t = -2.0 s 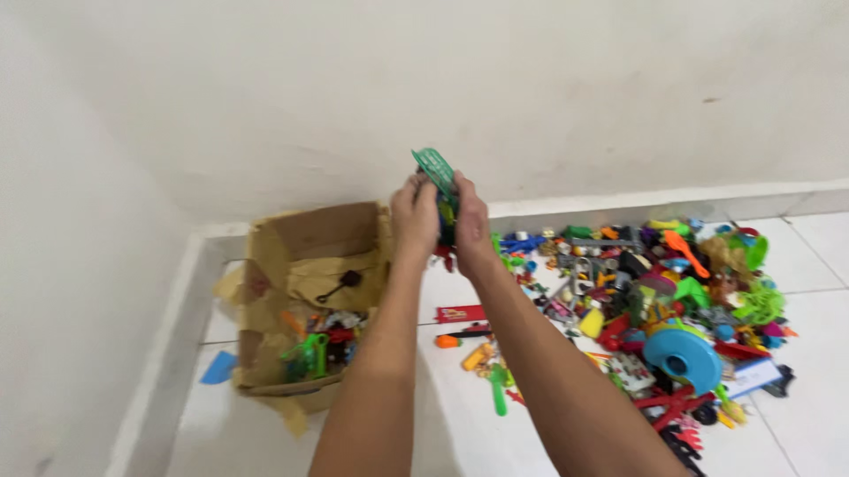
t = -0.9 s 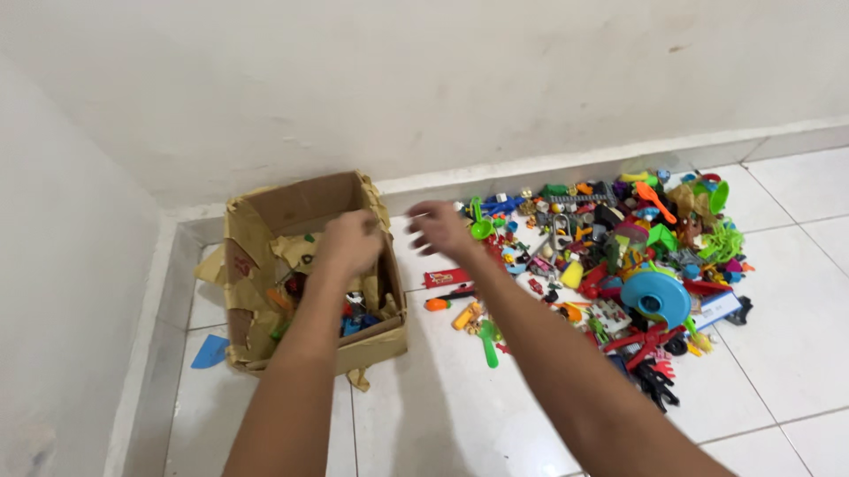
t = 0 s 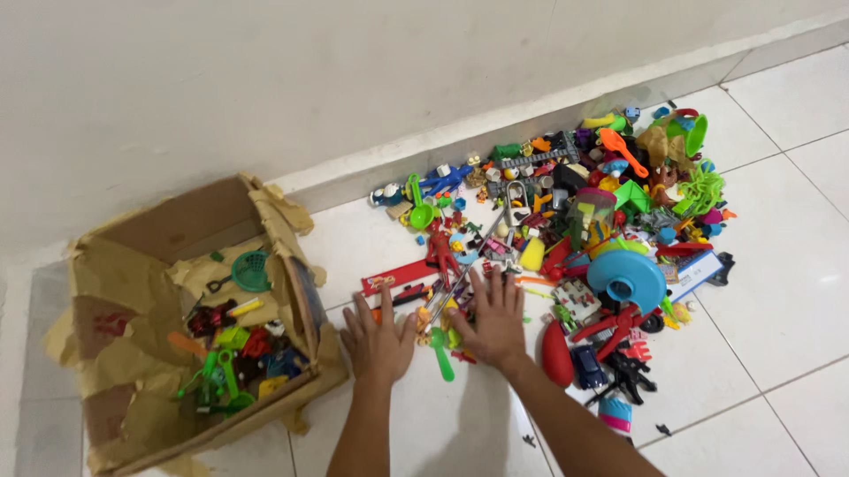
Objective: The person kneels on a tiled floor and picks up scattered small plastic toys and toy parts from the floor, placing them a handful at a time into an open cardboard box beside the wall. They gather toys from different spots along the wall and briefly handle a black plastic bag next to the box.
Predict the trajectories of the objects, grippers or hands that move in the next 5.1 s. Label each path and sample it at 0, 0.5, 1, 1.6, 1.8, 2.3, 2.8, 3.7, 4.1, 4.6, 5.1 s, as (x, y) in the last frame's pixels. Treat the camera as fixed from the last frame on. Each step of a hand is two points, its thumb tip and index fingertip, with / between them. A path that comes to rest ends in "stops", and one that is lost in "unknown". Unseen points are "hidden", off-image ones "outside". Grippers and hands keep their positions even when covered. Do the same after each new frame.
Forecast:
red action figure with small toys: (440, 252) (436, 231) (437, 241) (402, 194) (327, 154) (96, 220) (197, 319) (276, 331) stops
blue and green sand mill toy bunch: (626, 277) (626, 277) (626, 277) (626, 277) (626, 277) (626, 277) (626, 277) (626, 277) (626, 277) (649, 280) (649, 274)
flat red plastic strip with small toys: (397, 277) (410, 253) hidden hidden hidden (438, 216) stops
left hand: (416, 313)/(384, 282) (427, 273)/(416, 264) (434, 253)/(435, 250) (406, 217)/(400, 207) (330, 190)/(329, 179) (108, 244)/(132, 237) (147, 266)/(165, 268) (474, 223)/(458, 217) (615, 250)/(586, 254) (670, 256)/(596, 239) (639, 244)/(591, 233)
right hand: (452, 309)/(478, 268) (435, 258)/(439, 242) (452, 247)/(456, 246) (416, 210)/(415, 215) (342, 179)/(345, 185) (69, 252)/(101, 253) (129, 373)/(172, 291) (567, 245)/(572, 237) (759, 261)/(752, 273) (710, 275)/(728, 294) (670, 262)/(695, 256)

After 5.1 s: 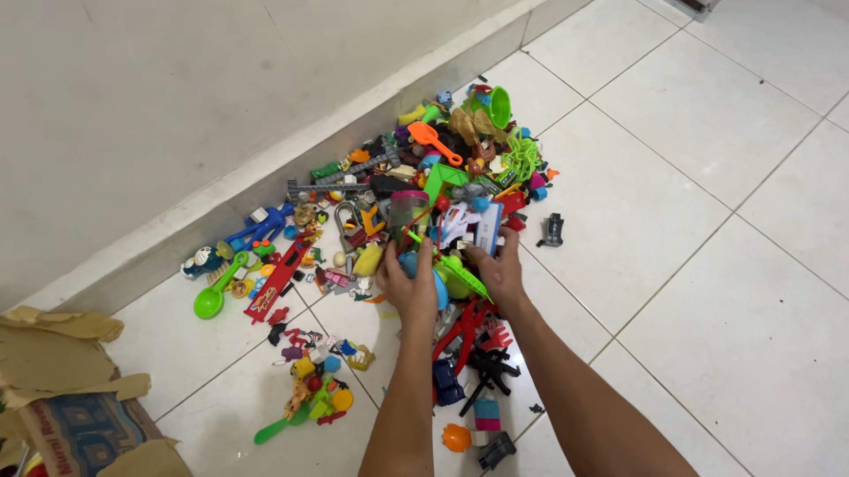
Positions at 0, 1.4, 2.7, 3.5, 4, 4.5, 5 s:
blue and green sand mill toy bunch: (448, 270) (306, 268) outside outside outside stops
black toy gun: hidden hidden (114, 350) (16, 438) outside stops
clear pink-lidded jar with small toys: (409, 212) (409, 212) (409, 212) (409, 212) (409, 212) (265, 380) (319, 339)
left hand: (425, 246)/(391, 244) (218, 244)/(245, 228) outside outside outside (160, 445)/(117, 469) (259, 370)/(225, 366)
right hand: (471, 247)/(495, 230) (326, 256)/(309, 232) outside outside outside (304, 323)/(325, 289) (320, 316)/(344, 278)

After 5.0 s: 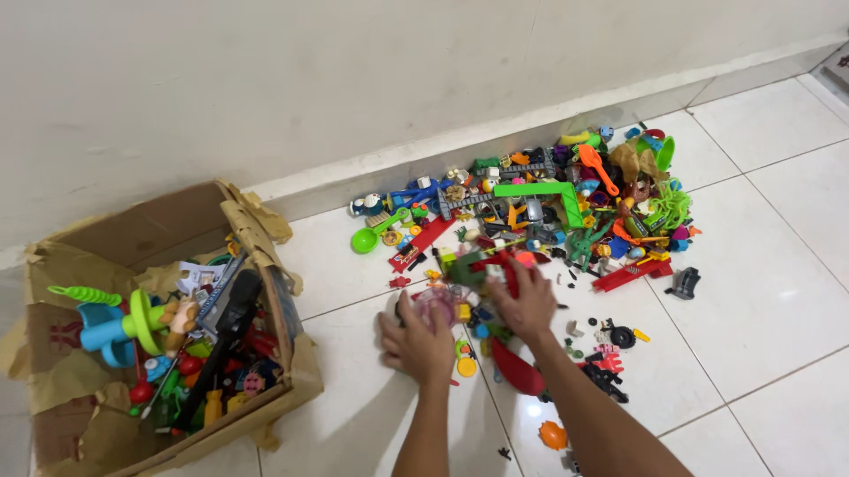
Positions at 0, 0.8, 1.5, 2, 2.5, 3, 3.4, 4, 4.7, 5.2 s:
clear pink-lidded jar with small toys: (435, 309) (467, 261) (220, 141) (134, 243) (153, 250) (169, 256) stops
lime green scoop with small toys: (371, 236) (371, 236) (371, 236) (371, 236) (371, 236) (371, 236) (398, 217) (469, 238) (461, 216) (314, 142)
left hand: (435, 306)/(403, 294) (446, 253)/(454, 243) (72, 135)/(124, 112) (99, 270)/(94, 253) (173, 232)/(165, 233) (390, 231)/(357, 215) (418, 215)/(390, 207) (451, 222)/(454, 220) (451, 204)/(450, 205) (273, 115)/(283, 113)
right hand: (489, 282)/(511, 258) (479, 256)/(469, 253) (197, 139)/(179, 137) (92, 208)/(110, 182) (298, 202)/(298, 199) (549, 212)/(549, 207) (509, 202)/(519, 186) (488, 221)/(482, 216) (481, 214)/(476, 204) (321, 124)/(313, 108)

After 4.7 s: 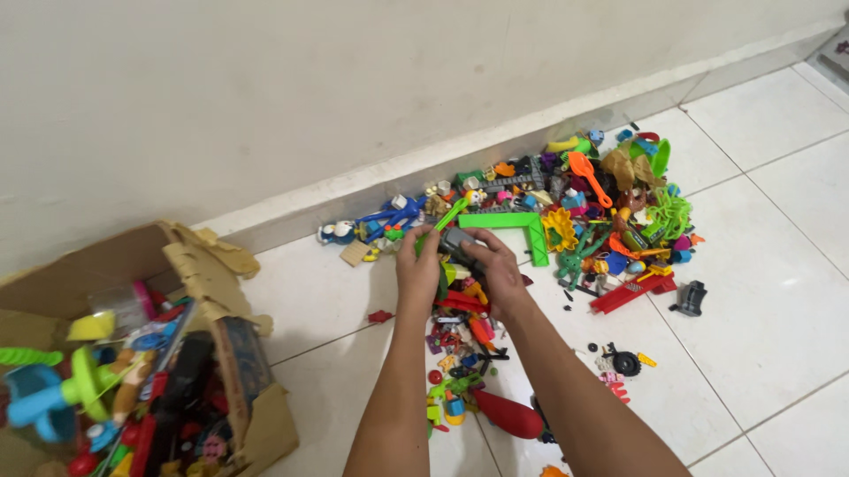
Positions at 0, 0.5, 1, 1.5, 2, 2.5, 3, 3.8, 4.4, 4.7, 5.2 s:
lime green scoop with small toys: (448, 238) (267, 176) (63, 285) (116, 337) (153, 349) stops
red oval toy with small toys: (508, 413) (508, 413) (508, 413) (508, 413) (508, 413) (508, 413) (508, 413) (501, 326) (491, 303) (490, 297) (344, 195)
left hand: (433, 232)/(433, 231) (191, 160)/(210, 154) outside outside (304, 322)/(293, 295) (360, 360)/(323, 340) outside/(499, 401) (484, 337)/(450, 304) (476, 302)/(474, 286) (481, 305)/(475, 282) (297, 222)/(283, 183)
right hand: (466, 244)/(461, 231) (244, 173)/(239, 149) outside/(0, 275) (61, 258)/(73, 259) (333, 264)/(338, 259) (536, 315)/(541, 305) (605, 425)/(648, 411) (493, 332)/(512, 302) (492, 307)/(496, 286) (495, 308)/(497, 282) (318, 233)/(317, 185)

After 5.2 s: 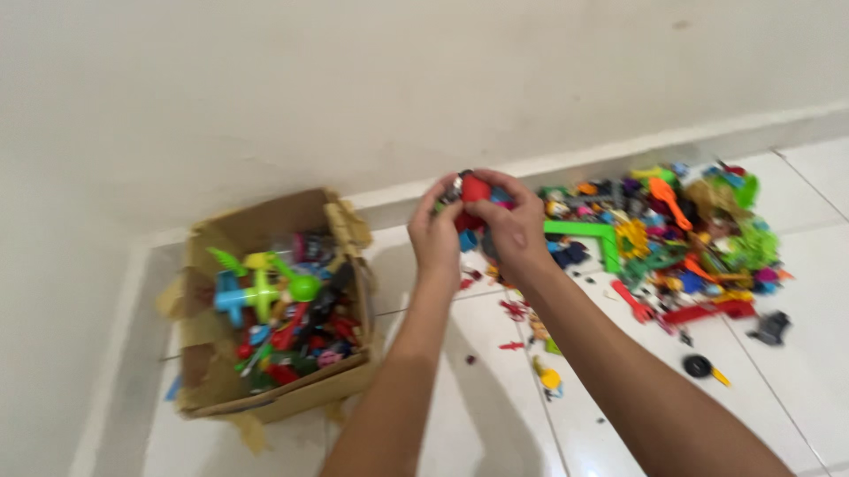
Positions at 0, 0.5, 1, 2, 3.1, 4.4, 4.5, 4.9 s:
red oval toy with small toys: (474, 199) (303, 231) (322, 247) stops
flat red plastic strip with small toys: (518, 265) (518, 265) (518, 265) (518, 265) (513, 259) (282, 223) (267, 248) (295, 305)
left hand: (458, 201)/(453, 176) (236, 226)/(266, 217) (291, 233)/(289, 228) (513, 354)/(486, 320) (508, 256)/(502, 244) (294, 228)/(283, 231) (276, 245)/(262, 254) (375, 219)/(355, 205)
right hand: (474, 206)/(476, 178) (297, 190)/(294, 175) (360, 207)/(354, 201) (532, 361)/(547, 320) (528, 246)/(526, 236) (307, 192)/(305, 207) (301, 213)/(306, 224) (370, 203)/(361, 217)

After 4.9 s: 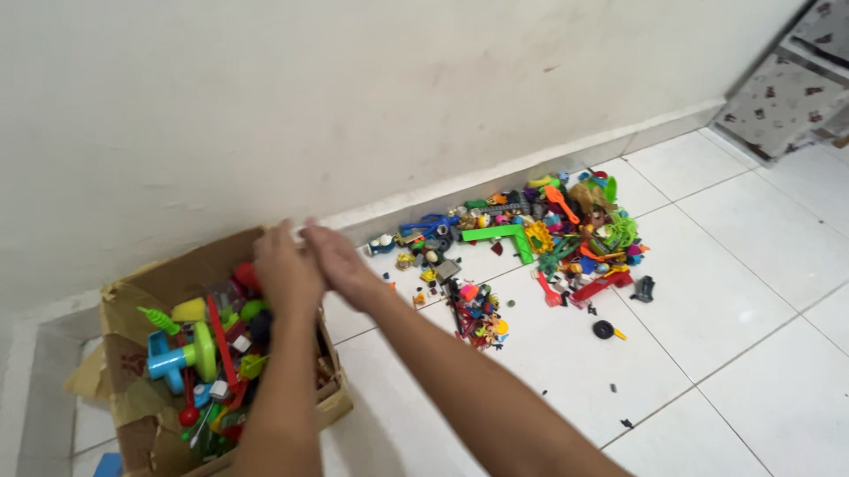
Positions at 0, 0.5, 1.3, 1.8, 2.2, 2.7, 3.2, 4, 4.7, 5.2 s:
handful of small mixed toy parts: (475, 313) (475, 313) (479, 307) (460, 298) (430, 295) (424, 293) (431, 294) (354, 218) (226, 290) (226, 290)
left hand: (313, 236)/(288, 226) (511, 365)/(492, 317) (515, 321)/(511, 290) (471, 287)/(445, 265) (424, 274)/(396, 260) (430, 280)/(410, 270) (417, 281)/(411, 276) (323, 222)/(315, 211) (136, 279)/(166, 265) (425, 272)/(409, 262)
right hand: (308, 221)/(296, 237) (538, 274)/(538, 283) (563, 316)/(592, 290) (484, 301)/(496, 269) (437, 295)/(439, 255) (429, 282)/(433, 268) (440, 273)/(443, 267) (351, 204)/(353, 198) (319, 191)/(304, 208) (472, 257)/(476, 256)

